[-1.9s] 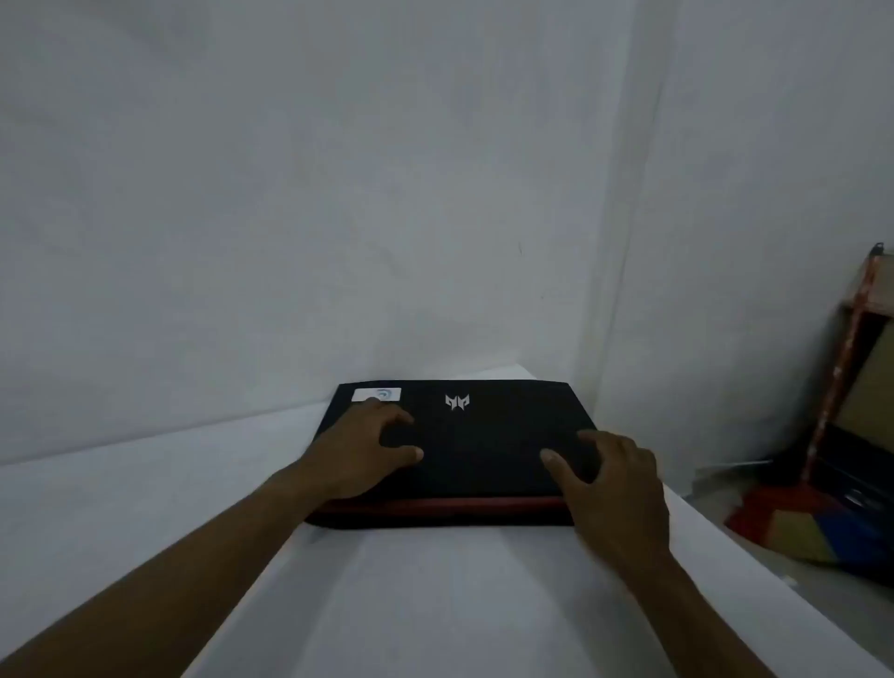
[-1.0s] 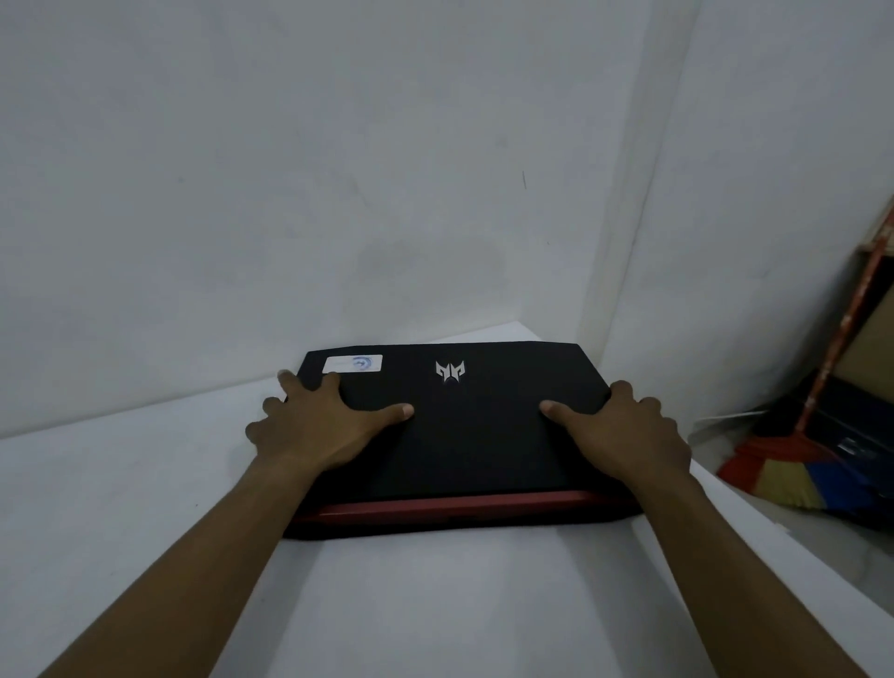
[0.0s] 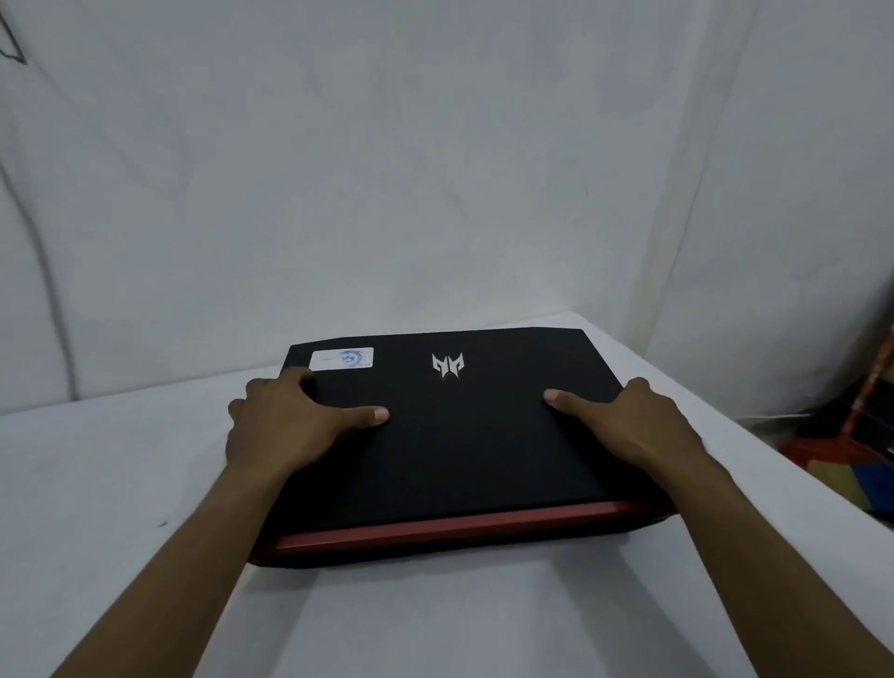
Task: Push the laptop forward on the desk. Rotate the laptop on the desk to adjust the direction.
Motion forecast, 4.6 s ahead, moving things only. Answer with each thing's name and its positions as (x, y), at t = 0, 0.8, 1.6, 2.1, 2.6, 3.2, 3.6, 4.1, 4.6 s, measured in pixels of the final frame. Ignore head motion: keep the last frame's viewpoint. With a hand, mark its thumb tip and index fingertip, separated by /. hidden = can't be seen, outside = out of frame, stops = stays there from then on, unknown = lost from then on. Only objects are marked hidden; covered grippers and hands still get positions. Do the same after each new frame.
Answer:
black laptop with red hinge strip: (455, 431) (265, 598) (238, 625) (242, 620) (219, 659) (250, 668) (251, 655) (211, 664) (218, 671)
left hand: (387, 406)/(316, 376) (129, 614)/(42, 552) (107, 639)/(55, 557) (153, 552)/(128, 501) (85, 629)/(10, 624) (102, 663)/outside (155, 591)/(80, 617) (105, 629)/outside (98, 634)/(3, 672)
right hand: (550, 389)/(618, 399) (360, 546)/(463, 530) (354, 602)/(427, 520) (330, 634)/(402, 533) (372, 534)/(392, 528) (439, 457)/(456, 473) (405, 486)/(445, 482) (318, 492)/(352, 443) (329, 504)/(366, 458)

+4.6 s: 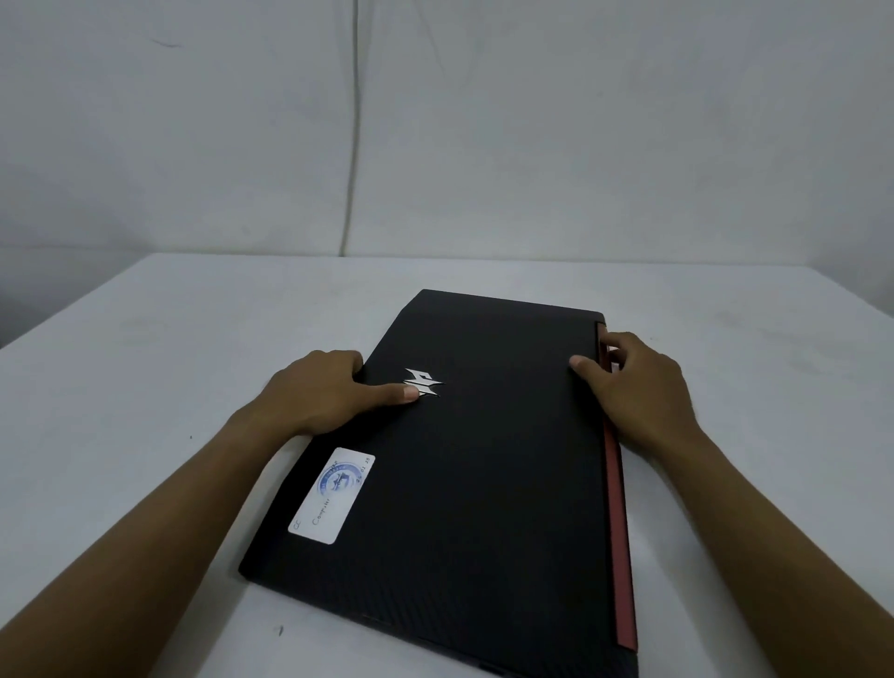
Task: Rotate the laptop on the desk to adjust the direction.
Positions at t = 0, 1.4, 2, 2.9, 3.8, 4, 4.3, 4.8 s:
black laptop with red hinge strip: (467, 449) (495, 438) (495, 440) (509, 440) (527, 453) (529, 454) (535, 456) (509, 476)
left hand: (418, 384)/(352, 393) (508, 350)/(480, 314) (509, 324)/(476, 301) (433, 347)/(359, 344) (432, 342)/(393, 329) (470, 337)/(445, 308) (487, 338)/(457, 331) (450, 353)/(405, 356)
right hand: (572, 354)/(596, 334) (552, 491)/(586, 426) (573, 485)/(589, 454) (674, 379)/(664, 394) (704, 378)/(698, 386) (693, 387)/(693, 380) (686, 388)/(692, 376) (650, 388)/(651, 366)

